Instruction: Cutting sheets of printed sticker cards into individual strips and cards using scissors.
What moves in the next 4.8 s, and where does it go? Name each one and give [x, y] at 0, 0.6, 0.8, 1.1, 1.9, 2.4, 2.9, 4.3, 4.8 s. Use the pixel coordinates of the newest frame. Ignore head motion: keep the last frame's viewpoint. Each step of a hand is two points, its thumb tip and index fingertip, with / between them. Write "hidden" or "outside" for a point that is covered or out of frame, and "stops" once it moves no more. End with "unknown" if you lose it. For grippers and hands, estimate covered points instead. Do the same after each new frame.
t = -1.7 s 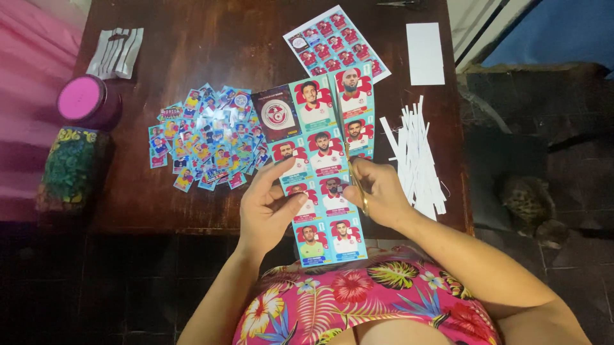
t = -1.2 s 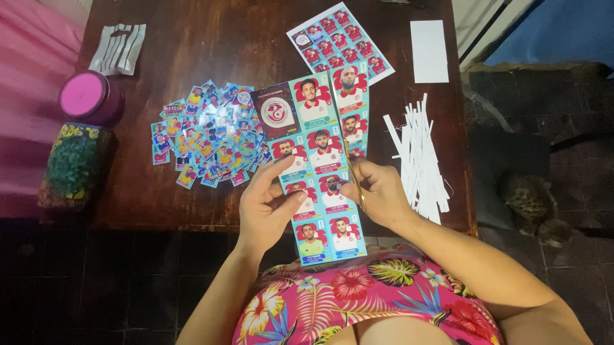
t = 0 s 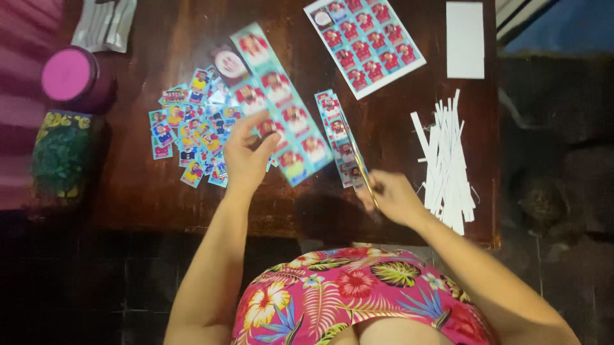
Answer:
gold-handled scissors: [360, 161] [386, 211] [388, 215] [388, 215] [390, 218] [389, 219] [379, 205] [381, 224] [384, 219]
sticker sheet section with dark emblem card: [273, 105] [336, 99] [337, 99] [338, 100] [341, 103] [342, 105] [342, 106] [344, 127] [361, 139]
left hand: [276, 137]/[268, 116] [334, 149]/[313, 89] [339, 153]/[318, 91] [339, 153]/[316, 94] [341, 157]/[319, 99] [341, 159]/[321, 97] [340, 161]/[315, 99] [349, 199]/[333, 138] [360, 208]/[348, 156]
right hand: [359, 190]/[368, 195] [409, 262]/[391, 248] [418, 267]/[393, 253] [422, 268]/[392, 253] [428, 273]/[391, 255] [427, 277]/[393, 257] [386, 261]/[399, 251] [409, 282]/[390, 262] [391, 270]/[392, 255]

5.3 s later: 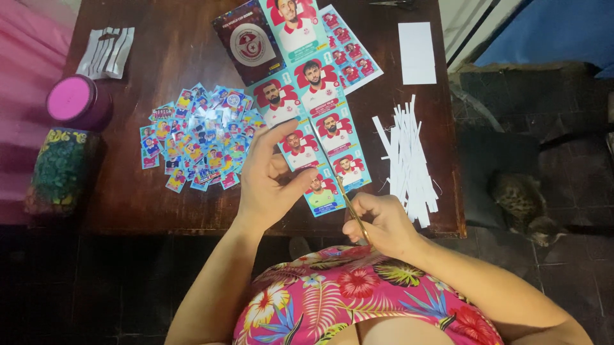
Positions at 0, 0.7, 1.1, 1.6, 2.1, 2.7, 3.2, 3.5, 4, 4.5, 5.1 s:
gold-handled scissors: [342, 190] [338, 189] [341, 186] [343, 182] [343, 183] [344, 188] [349, 179] [348, 177] [334, 166] [306, 155] [349, 143]
sticker sheet section with dark emblem card: [302, 110] [292, 115] [305, 149] [308, 152] [307, 158] [309, 174] [322, 186] [322, 187] [320, 185] [304, 183] [294, 182]
strip of four player stickers: hidden hidden hidden hidden hidden hidden [361, 132] [357, 132] [331, 119] [308, 129] [308, 129]
left hand: [314, 172]/[295, 124] [288, 151]/[269, 111] [304, 167]/[291, 127] [312, 174]/[299, 133] [311, 176]/[297, 135] [297, 154]/[286, 121] [315, 169]/[308, 137] [314, 167]/[308, 136] [299, 149]/[294, 121] [285, 141]/[281, 122] [278, 137]/[274, 122]
right hand: [343, 226]/[354, 226] [344, 226]/[359, 223] [347, 229]/[360, 218] [343, 224]/[359, 217] [339, 222]/[358, 218] [345, 234]/[358, 218] [343, 218]/[357, 207] [342, 217]/[359, 210] [326, 190]/[340, 193] [299, 166]/[313, 172] [345, 167]/[351, 176]

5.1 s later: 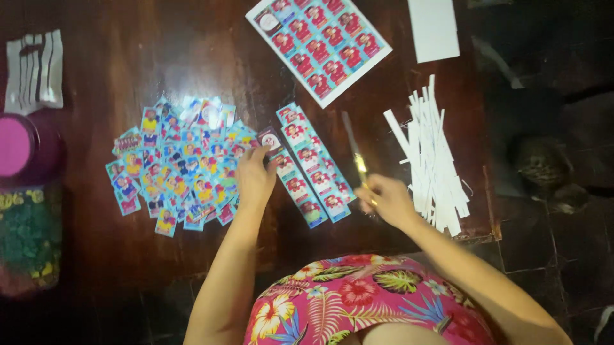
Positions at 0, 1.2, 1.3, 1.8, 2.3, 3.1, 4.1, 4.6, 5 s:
gold-handled scissors: [359, 161] [447, 136] [449, 111] [567, 120] [605, 135] [474, 237] [482, 243] [482, 242] [471, 233]
sticker sheet section with dark emblem card: [292, 177] [263, 172] [263, 172] [263, 172] [263, 172] hidden hidden hidden hidden
white-bordered sheet of red player stickers: [319, 40] [370, 82] [375, 94] [429, 122] [358, 142] [324, 163] [330, 168] [332, 172] [333, 176]
left hand: [275, 161]/[268, 144] [359, 122]/[362, 116] [373, 139]/[374, 130] [373, 206]/[371, 194] [390, 221]/[387, 208] [386, 224]/[378, 210] [396, 230]/[387, 216] [397, 233]/[390, 221] [400, 235]/[392, 221]
right hand: [358, 191]/[365, 199] [417, 159]/[420, 160] [410, 133]/[417, 139] [491, 155]/[508, 140] [540, 201]/[541, 181] [501, 292]/[464, 270] [509, 298]/[472, 274] [501, 298]/[476, 279] [475, 279]/[473, 279]

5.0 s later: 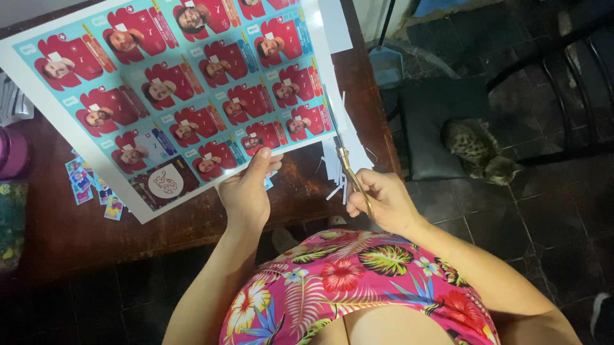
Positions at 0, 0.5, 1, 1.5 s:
white-bordered sheet of red player stickers: [192, 96] [190, 98] [207, 104] [218, 109]
left hand: [264, 151]/[260, 141] [263, 153]/[256, 142] [268, 164]/[266, 156] [268, 176]/[265, 166]

